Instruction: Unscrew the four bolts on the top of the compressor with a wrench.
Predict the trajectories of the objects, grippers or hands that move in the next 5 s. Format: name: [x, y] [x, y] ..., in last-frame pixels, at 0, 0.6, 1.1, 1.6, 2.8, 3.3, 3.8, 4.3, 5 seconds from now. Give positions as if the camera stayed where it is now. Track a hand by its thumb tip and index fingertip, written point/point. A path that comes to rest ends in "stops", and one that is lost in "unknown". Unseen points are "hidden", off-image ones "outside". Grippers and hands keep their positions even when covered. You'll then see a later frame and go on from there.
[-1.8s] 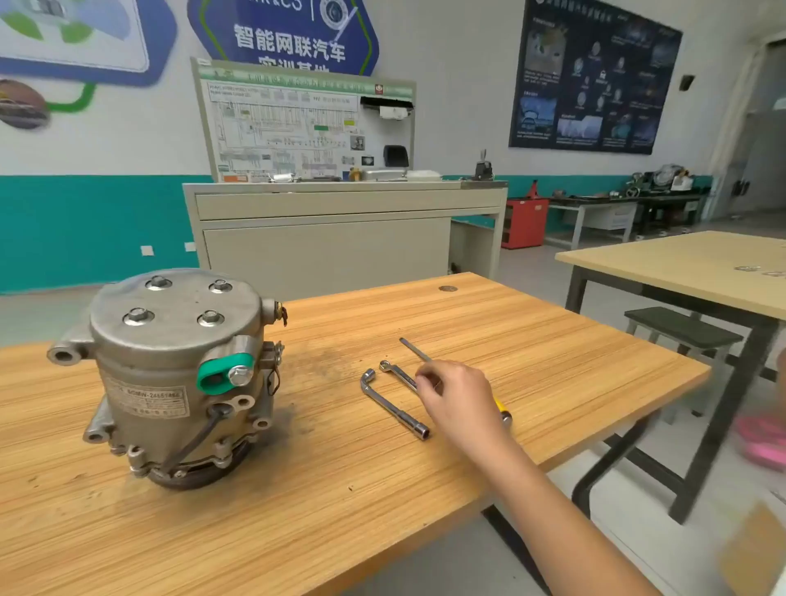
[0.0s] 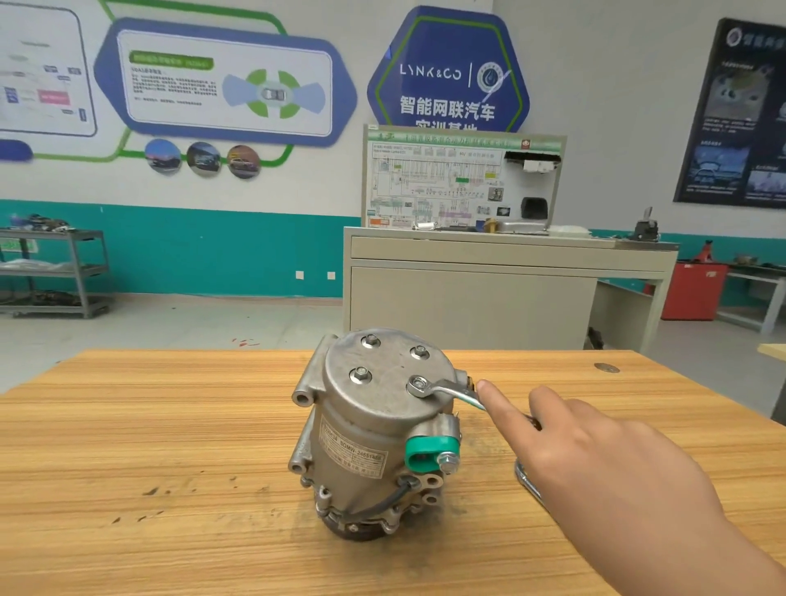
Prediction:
silver offset ring wrench: hidden [495, 424] [495, 392] [449, 338] [490, 385] [504, 386] [438, 332] [461, 302] [480, 407]
grey metal compressor with green cap: [375, 430] [367, 431] [372, 432] [380, 433] [385, 431] [398, 432] [389, 430] [377, 433] [379, 433]
silver hex bolt: [419, 385] [392, 392] [399, 390] [424, 390] [424, 371] [443, 365] [434, 383] [414, 378] [419, 372]

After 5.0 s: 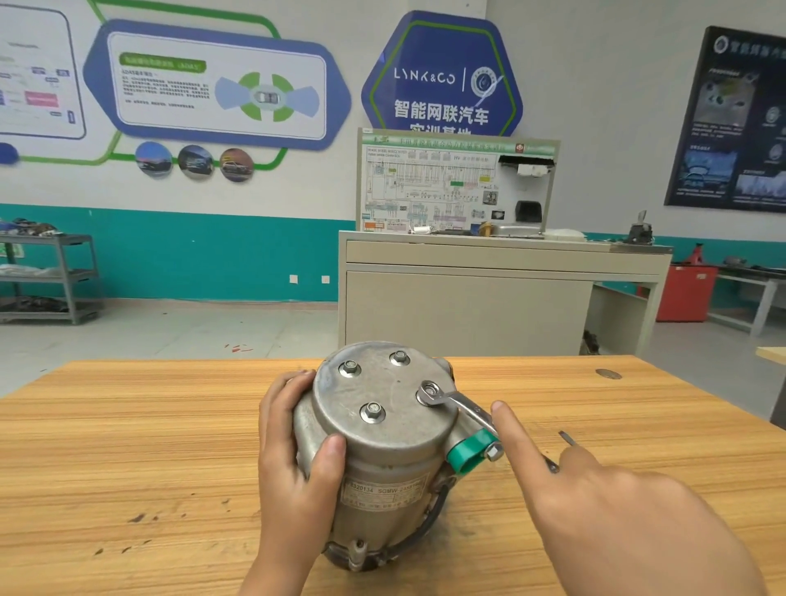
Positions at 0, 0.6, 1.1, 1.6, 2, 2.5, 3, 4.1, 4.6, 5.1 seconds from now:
silver offset ring wrench: [496, 430] [510, 444] [473, 351] [538, 300] [525, 446] [503, 428] [498, 418] [509, 389] [498, 417] [522, 448]
silver hex bolt: [429, 392] [424, 396] [440, 390] [425, 410] [425, 410] [425, 410] [433, 393] stops
left hand: [338, 435]/[324, 372] [320, 424]/[318, 372] [332, 414]/[338, 365] [314, 405]/[327, 359] [307, 415]/[316, 360] [314, 417]/[317, 367] [325, 416]/[325, 366] [325, 421]/[324, 372] [334, 424]/[326, 374] [325, 425]/[320, 379]
right hand: [570, 438]/[515, 405] [556, 470]/[515, 417] [481, 346]/[465, 316] [529, 327]/[525, 317] [538, 455]/[504, 395] [521, 439]/[481, 376] [551, 516]/[542, 432] [537, 437]/[496, 367] [542, 454]/[510, 361] [555, 473]/[463, 370]

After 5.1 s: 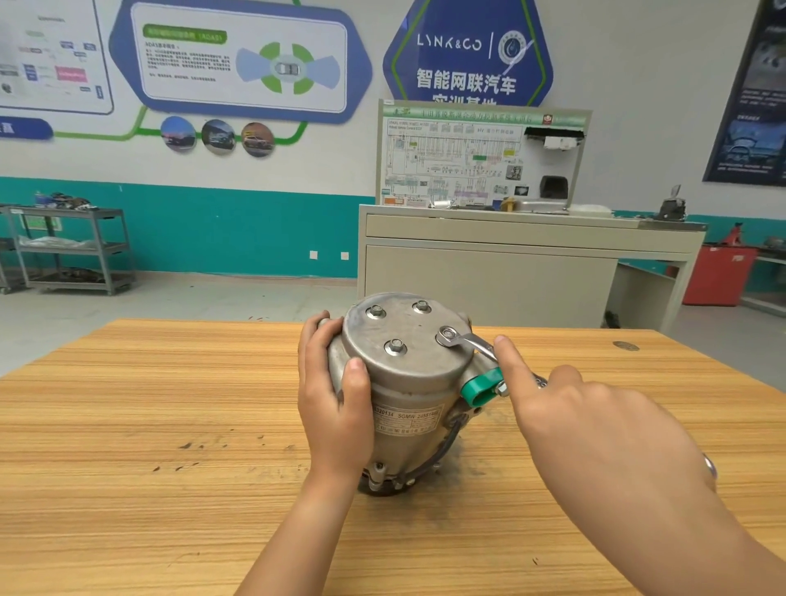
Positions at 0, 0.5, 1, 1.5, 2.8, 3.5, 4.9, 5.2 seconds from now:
silver offset ring wrench: [531, 377] [532, 344] [448, 287] [525, 350] [450, 286] [523, 345] [549, 231] [527, 350]
left hand: [354, 357]/[348, 319] [361, 359]/[356, 317] [357, 346]/[363, 309] [363, 352]/[362, 313] [372, 345]/[366, 311] [360, 354]/[357, 317] stops
right hand: [559, 400]/[479, 309] [537, 348]/[530, 326] [451, 278]/[445, 266] [534, 374]/[512, 309] [457, 285]/[442, 270] [545, 359]/[508, 298] [541, 257]/[524, 248] [533, 349]/[503, 303]

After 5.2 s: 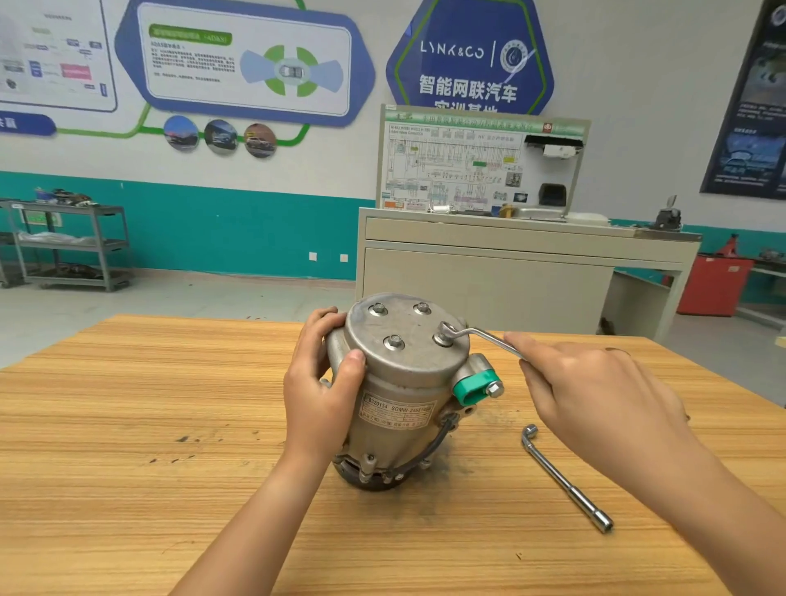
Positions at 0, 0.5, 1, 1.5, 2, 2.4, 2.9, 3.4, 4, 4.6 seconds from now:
silver offset ring wrench: [513, 350] [519, 350] [448, 290] [507, 346] [525, 370] [501, 311] [537, 255] [516, 356] [497, 363] [525, 331]
right hand: [518, 350]/[491, 305] [532, 360]/[521, 337] [449, 289]/[446, 275] [510, 351]/[483, 304] [527, 375]/[479, 303] [509, 318]/[498, 292] [513, 267]/[509, 257] [527, 381]/[502, 333] [541, 390]/[492, 312] [532, 337]/[520, 317]

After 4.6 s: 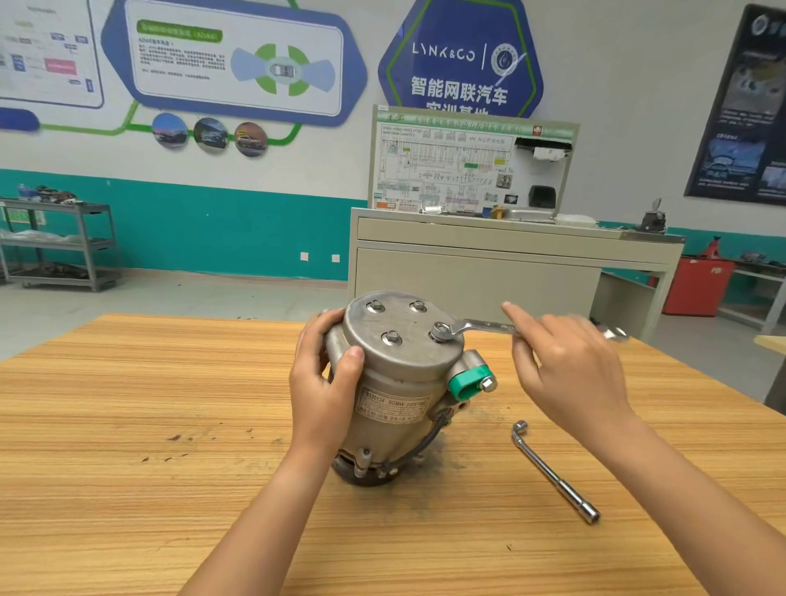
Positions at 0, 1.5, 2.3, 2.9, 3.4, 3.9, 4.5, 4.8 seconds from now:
silver offset ring wrench: [516, 329] [491, 348] [524, 254] [506, 352] [510, 352] [441, 285] [511, 343] [508, 339]
left hand: [360, 349]/[354, 310] [376, 356]/[356, 315] [368, 350]/[358, 310] [364, 355]/[352, 315] [368, 357]/[351, 315] [380, 349]/[367, 309] [371, 355]/[357, 313] [368, 356]/[355, 314]
right hand: [522, 334]/[511, 315] [527, 379]/[486, 304] [495, 249]/[485, 254] [516, 365]/[489, 309] [538, 383]/[522, 340] [439, 285]/[432, 266] [513, 347]/[493, 312] [524, 347]/[498, 300]

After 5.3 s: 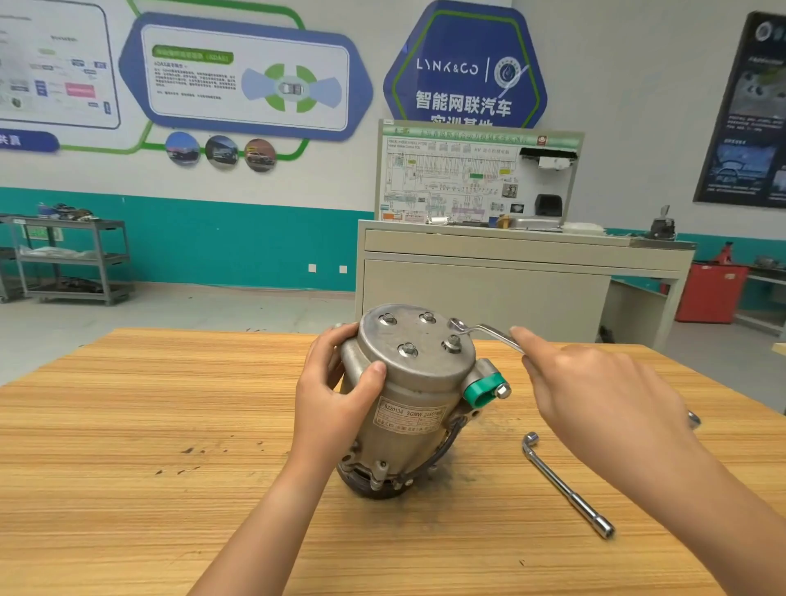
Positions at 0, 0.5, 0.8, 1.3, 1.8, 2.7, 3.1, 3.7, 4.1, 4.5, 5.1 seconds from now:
silver offset ring wrench: [519, 349] [524, 362] [500, 346] [499, 315] [524, 250] [528, 371] [455, 302] [516, 337] [503, 359] [510, 343] [450, 299]
left hand: [380, 366]/[366, 325] [387, 357]/[373, 324] [393, 361]/[379, 323] [376, 369]/[364, 329] [374, 369]/[358, 329] [380, 370]/[361, 329] [373, 362]/[364, 323] [371, 364]/[362, 324] [373, 367]/[363, 326] [406, 357]/[384, 317] [374, 367]/[362, 326]
right hand: [528, 351]/[503, 302] [529, 374]/[491, 312] [533, 359]/[504, 303] [504, 318]/[498, 298] [497, 245]/[500, 220] [524, 394]/[521, 349] [460, 299]/[450, 282] [519, 348]/[499, 304] [540, 380]/[493, 310] [551, 358]/[516, 332] [452, 298]/[442, 278]

